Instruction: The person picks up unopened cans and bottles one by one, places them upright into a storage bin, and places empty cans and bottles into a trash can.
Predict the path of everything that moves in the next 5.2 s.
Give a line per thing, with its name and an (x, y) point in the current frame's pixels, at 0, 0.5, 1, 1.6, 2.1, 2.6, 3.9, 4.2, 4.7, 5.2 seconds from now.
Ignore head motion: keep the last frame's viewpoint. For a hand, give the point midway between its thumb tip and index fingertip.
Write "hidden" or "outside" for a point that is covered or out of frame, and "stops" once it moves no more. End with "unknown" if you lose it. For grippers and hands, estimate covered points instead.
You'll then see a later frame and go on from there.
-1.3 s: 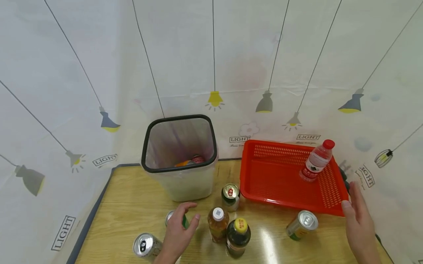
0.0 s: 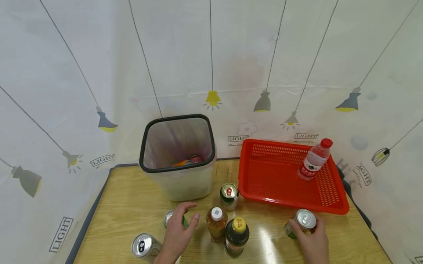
slim orange and green can: (300, 224) (300, 226) (317, 221) (335, 183) (320, 180) (317, 180) (309, 179) stops
red plastic basket: (291, 175) (291, 175) (291, 175) (291, 175) (291, 175) (291, 175) (291, 176) (290, 176) (280, 175) (274, 174)
right hand: (296, 212) (295, 211) (309, 204) (326, 168) (313, 169) (310, 172) (340, 184) (338, 183) (325, 180) (322, 178)

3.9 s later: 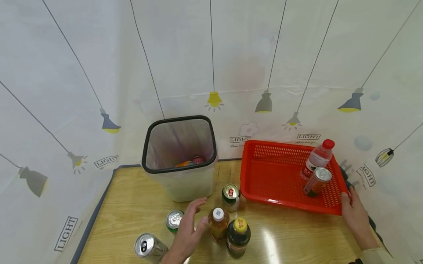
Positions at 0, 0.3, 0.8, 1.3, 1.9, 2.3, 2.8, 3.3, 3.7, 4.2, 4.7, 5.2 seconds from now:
red plastic basket: (293, 177) (292, 176) (282, 176) (276, 175) stops
cola bottle with yellow cap: (238, 237) (238, 237) (238, 237) (238, 237) (238, 237) (238, 237) (241, 234) (295, 205) (318, 180) (312, 184) (309, 184) (308, 183)
left hand: (207, 204) (208, 204) (208, 205) (208, 203) (209, 202) (213, 194) (210, 198) (212, 199) (213, 201) (214, 207) (213, 208) (218, 208)
right hand: (343, 185) (341, 184) (327, 181) (324, 179) (273, 197) (236, 220) (233, 222) (287, 190) (316, 165) (309, 171) (307, 170) (317, 174)

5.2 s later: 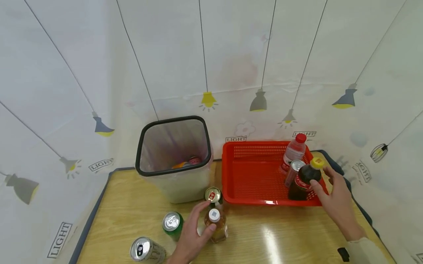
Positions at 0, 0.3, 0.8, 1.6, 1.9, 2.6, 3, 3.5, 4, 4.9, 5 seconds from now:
amber tea bottle with white cap: (215, 224) (215, 223) (216, 222) (224, 218) (237, 191) (245, 176) (246, 177) (244, 181) stops
left hand: (214, 208) (223, 208) (226, 210) (235, 207) (247, 184) (250, 170) (251, 171) (240, 178) (235, 196) stops
right hand: (313, 171) (315, 183) (310, 186) stops

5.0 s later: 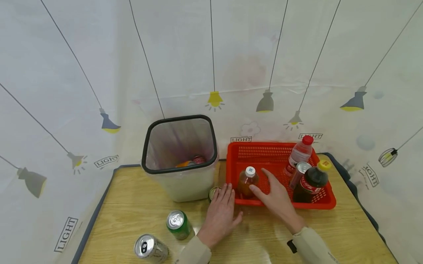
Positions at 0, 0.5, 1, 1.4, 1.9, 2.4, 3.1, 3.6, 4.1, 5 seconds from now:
amber tea bottle with white cap: (248, 182) (248, 182) (269, 169) (274, 160) stops
dark green can with gold top: (213, 195) (213, 195) (213, 195) (213, 195) (213, 195) (213, 195) (217, 200) (218, 203) (218, 205) (216, 208)
right hand: (255, 175) (245, 176) (265, 163) (269, 154) (273, 154) (279, 189) (328, 185) unknown

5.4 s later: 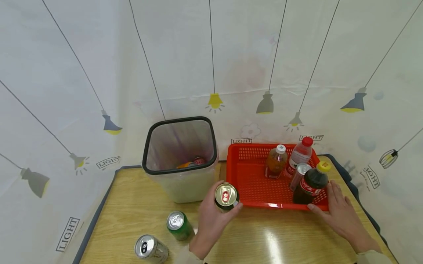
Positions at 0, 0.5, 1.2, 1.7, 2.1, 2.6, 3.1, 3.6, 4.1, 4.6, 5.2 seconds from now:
dark green can with gold top: (226, 197) (245, 164) (248, 171) (248, 172) (248, 173) (242, 176) (237, 175) stops
left hand: (233, 189) (250, 160) (249, 167) (249, 168) (250, 166) (245, 168) (233, 180) (216, 200) (195, 201) (167, 208) (158, 228)

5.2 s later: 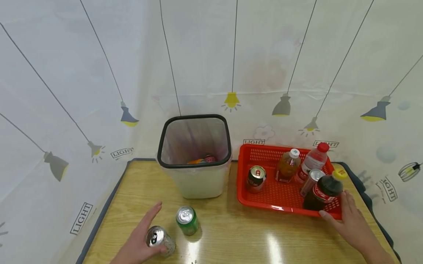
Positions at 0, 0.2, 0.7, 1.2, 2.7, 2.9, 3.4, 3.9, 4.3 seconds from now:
tall silver can: (161, 241) (161, 241) (162, 239) (168, 234) (261, 180) stops
left hand: (169, 221) (170, 224) (171, 227) (177, 223) (265, 176) (264, 176) (263, 178) (262, 178) (261, 175)

